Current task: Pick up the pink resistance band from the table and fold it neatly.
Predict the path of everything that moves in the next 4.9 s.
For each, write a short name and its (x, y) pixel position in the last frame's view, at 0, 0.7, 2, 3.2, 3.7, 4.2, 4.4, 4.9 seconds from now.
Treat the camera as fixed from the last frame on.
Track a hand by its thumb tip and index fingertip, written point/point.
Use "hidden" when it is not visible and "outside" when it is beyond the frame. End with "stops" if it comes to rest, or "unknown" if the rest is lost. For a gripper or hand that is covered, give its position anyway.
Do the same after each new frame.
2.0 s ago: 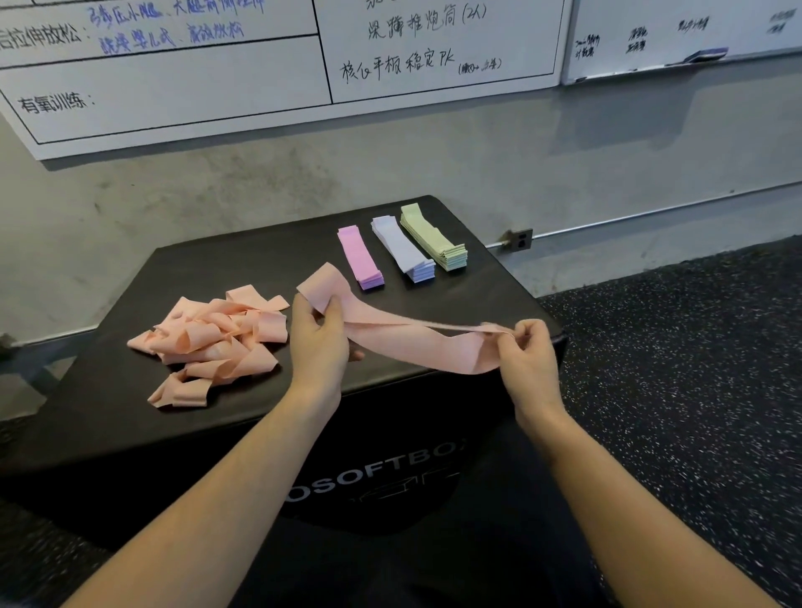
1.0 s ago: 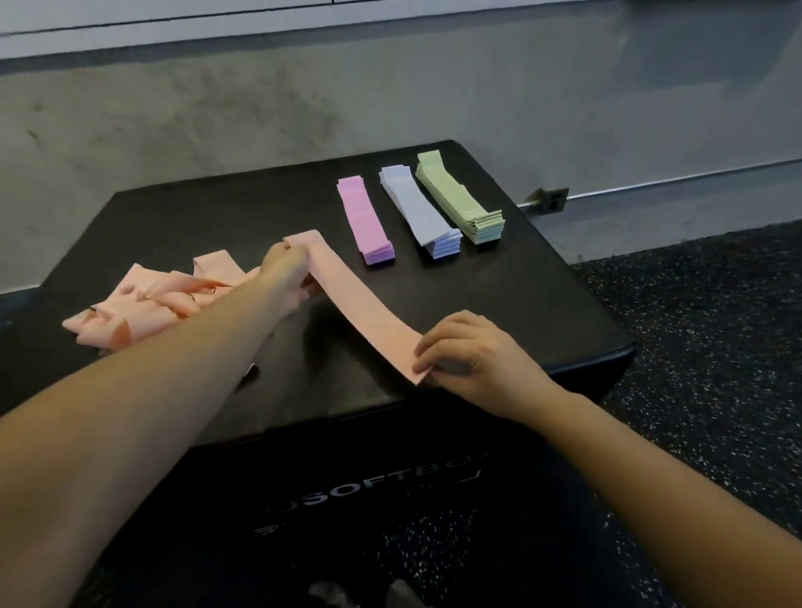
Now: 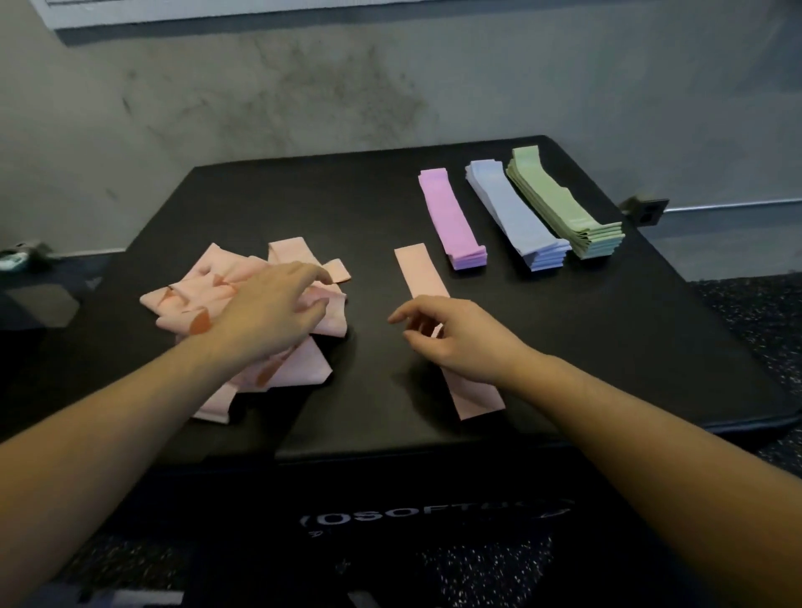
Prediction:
peach-pink resistance band: hidden (300, 309) (378, 320) (598, 436) (553, 292) (520, 301) (530, 310) (515, 297)
left hand: (321, 297)/(329, 280) (280, 325)/(285, 330) (409, 242)/(400, 236) (537, 206)/(587, 197) (450, 144)/(488, 141) (399, 173)/(434, 161) (377, 176)/(404, 178) (367, 206)/(370, 198)
right hand: (404, 334)/(388, 324) (309, 324)/(320, 319) (394, 208)/(395, 214) (642, 137)/(587, 160) (555, 372)/(533, 353) (614, 400)/(625, 348) (631, 422)/(667, 422) (635, 432)/(617, 405)

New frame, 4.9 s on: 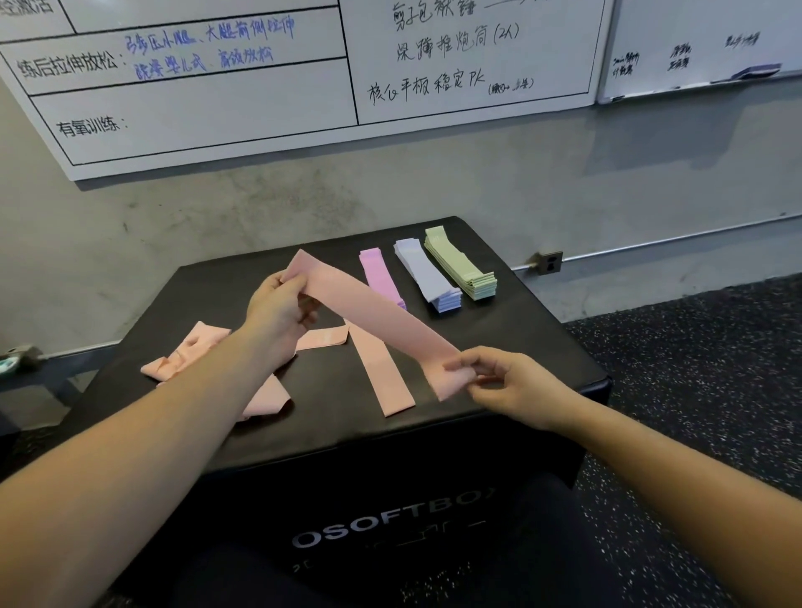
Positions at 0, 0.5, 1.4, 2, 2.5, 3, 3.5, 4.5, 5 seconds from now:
peach-pink resistance band: (380, 317) (377, 337) (375, 353) (378, 355) (379, 374) stops
peach-pink resistance band: (320, 338) (320, 338) (320, 338) (320, 338) (320, 338) (274, 343) (273, 340) (319, 344) (313, 386)
left hand: (303, 280)/(305, 275) (328, 290)/(327, 286) (347, 297)/(347, 295) (345, 300)/(346, 295) (279, 360)/(281, 355) (271, 368)/(274, 373) (272, 367)/(273, 368) (272, 277)/(301, 304) (327, 323)/(316, 330)
right hand: (469, 391)/(446, 371) (443, 387)/(431, 378) (404, 402)/(398, 400) (402, 380)/(399, 378) (380, 356)/(370, 351) (313, 332)/(311, 329) (304, 321)/(304, 321) (314, 308)/(299, 297) (327, 345)/(310, 314)

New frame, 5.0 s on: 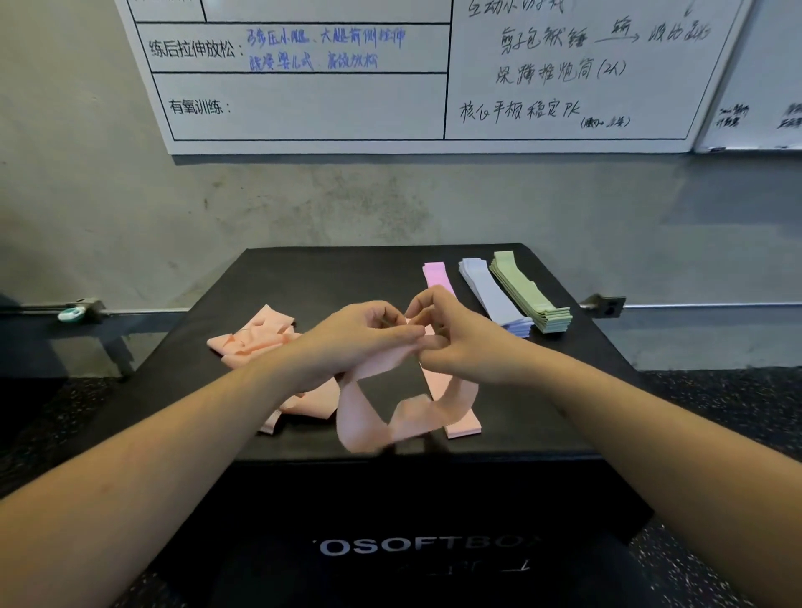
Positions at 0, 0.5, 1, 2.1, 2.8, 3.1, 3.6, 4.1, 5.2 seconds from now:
peach-pink resistance band: (401, 395) (415, 405) (449, 401) (489, 397) (458, 348) (453, 355) (442, 361) (434, 368) (430, 356)
left hand: (428, 333)/(410, 338) (442, 342)/(433, 341) (452, 353)/(433, 350) (481, 338)/(495, 342) (419, 272)/(422, 272) (414, 291)/(415, 285) (409, 301)/(407, 293) (410, 309)/(405, 299) (336, 339)/(346, 338)
right hand: (422, 355)/(410, 320) (434, 373)/(444, 322) (487, 329)/(475, 325) (496, 310)/(487, 306) (501, 410)/(497, 376) (510, 422)/(507, 417) (492, 427)/(485, 419) (463, 429)/(454, 424) (417, 397)/(407, 379)

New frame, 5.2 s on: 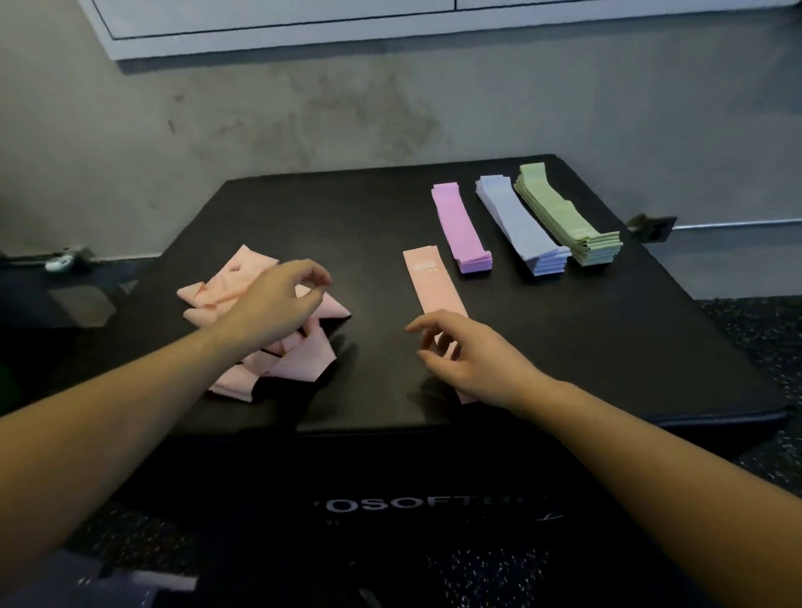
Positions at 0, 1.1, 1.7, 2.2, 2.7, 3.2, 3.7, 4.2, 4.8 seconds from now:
peach-pink resistance band: hidden (324, 336) (320, 337) (345, 337) (354, 303) (354, 277) (391, 304) (457, 304) (492, 332)
left hand: (318, 285)/(330, 282) (291, 340)/(292, 327) (295, 331)/(299, 332) (258, 289)/(258, 286) (308, 335)/(317, 339) (319, 242)/(345, 253) (435, 271)/(440, 258) (469, 239)/(455, 255) (422, 221)/(408, 230)
right hand: (420, 355)/(406, 333) (380, 335)/(367, 306) (352, 336)/(392, 335) (390, 312)/(392, 320) (374, 267)/(398, 270) (404, 220)/(440, 210) (462, 253)/(469, 214) (555, 246)/(567, 238) (603, 271)/(603, 289)

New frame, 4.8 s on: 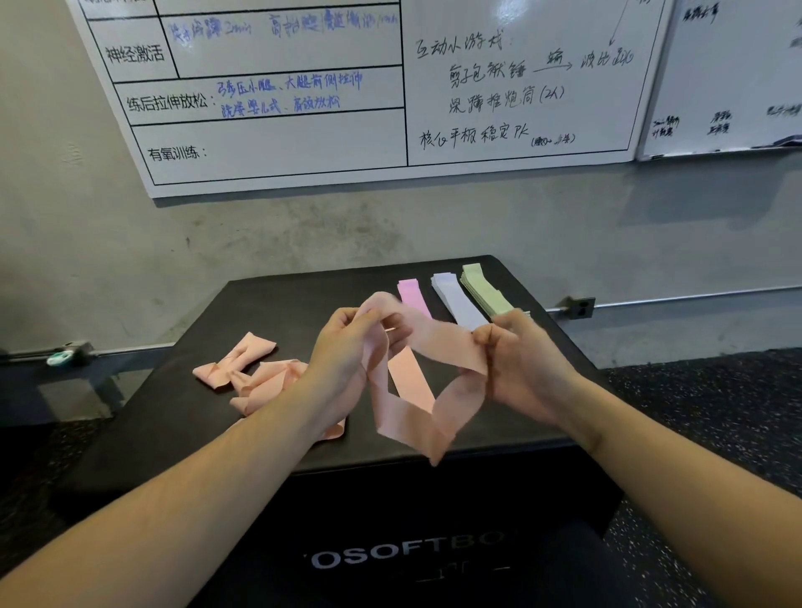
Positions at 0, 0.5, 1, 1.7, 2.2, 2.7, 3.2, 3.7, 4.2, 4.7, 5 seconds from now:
peach-pink resistance band: (424, 374) (413, 376) (401, 391) (438, 378) (436, 384) (413, 358) (408, 352) (415, 356) (409, 360) (412, 358) (417, 362)
left hand: (381, 312)/(373, 317) (372, 309)/(369, 310) (355, 340)/(359, 344) (388, 327)/(396, 335) (427, 330)/(441, 328) (377, 299)/(389, 291) (360, 305)/(370, 301) (369, 318)/(384, 326) (345, 322)/(358, 321) (361, 314)/(367, 309) (346, 323)/(353, 316)
right hand: (480, 335)/(480, 345) (453, 361)/(440, 358) (472, 386)/(441, 356) (447, 306)/(429, 303) (448, 308)/(457, 289) (438, 398)/(438, 378) (430, 411)/(440, 406) (472, 351)/(492, 362) (471, 368)/(462, 346) (484, 371)/(475, 367) (481, 382)/(467, 378)

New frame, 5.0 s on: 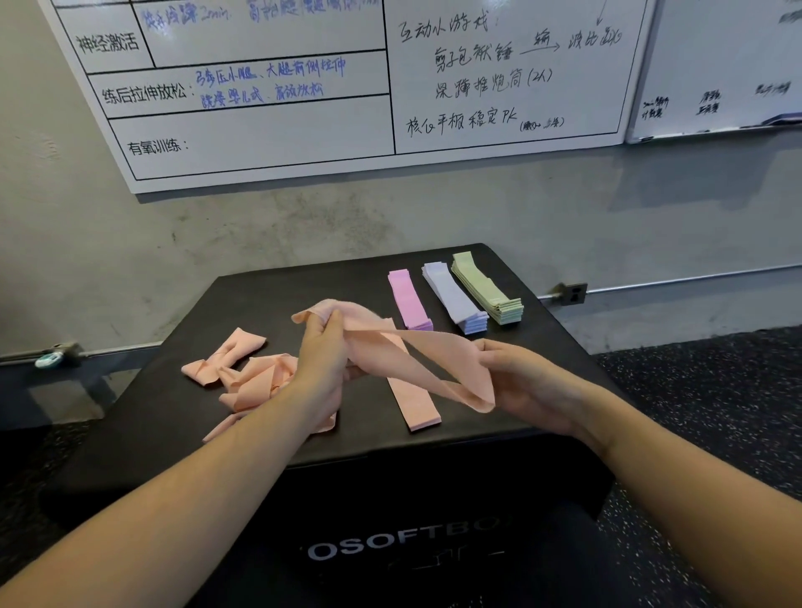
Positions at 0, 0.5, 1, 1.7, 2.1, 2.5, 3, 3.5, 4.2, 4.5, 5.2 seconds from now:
peach-pink resistance band: (403, 351) (412, 345) (409, 345) (418, 349) (406, 350) (403, 364) (404, 365) (387, 372) stops
peach-pink resistance band: (311, 423) (311, 423) (311, 423) (311, 423) (311, 423) (311, 423) (311, 423) (311, 423) (295, 414) (323, 396) (322, 403)
left hand: (332, 314)/(340, 307) (353, 308)/(360, 307) (341, 322)/(352, 313) (381, 312)/(378, 316) (378, 315)/(372, 307) (376, 320)/(372, 316) (370, 321)/(365, 313) (320, 353)/(323, 350) (287, 383)/(289, 386) (288, 379)/(293, 377) (305, 373)/(315, 370)
right hand: (467, 370)/(455, 366) (496, 348)/(495, 341) (470, 405)/(461, 357) (479, 400)/(462, 383) (442, 402)/(429, 396) (425, 423)/(417, 421) (423, 413)/(419, 407) (408, 385)/(397, 377) (341, 394)/(326, 387) (380, 367)/(358, 358) (351, 386)/(346, 381)

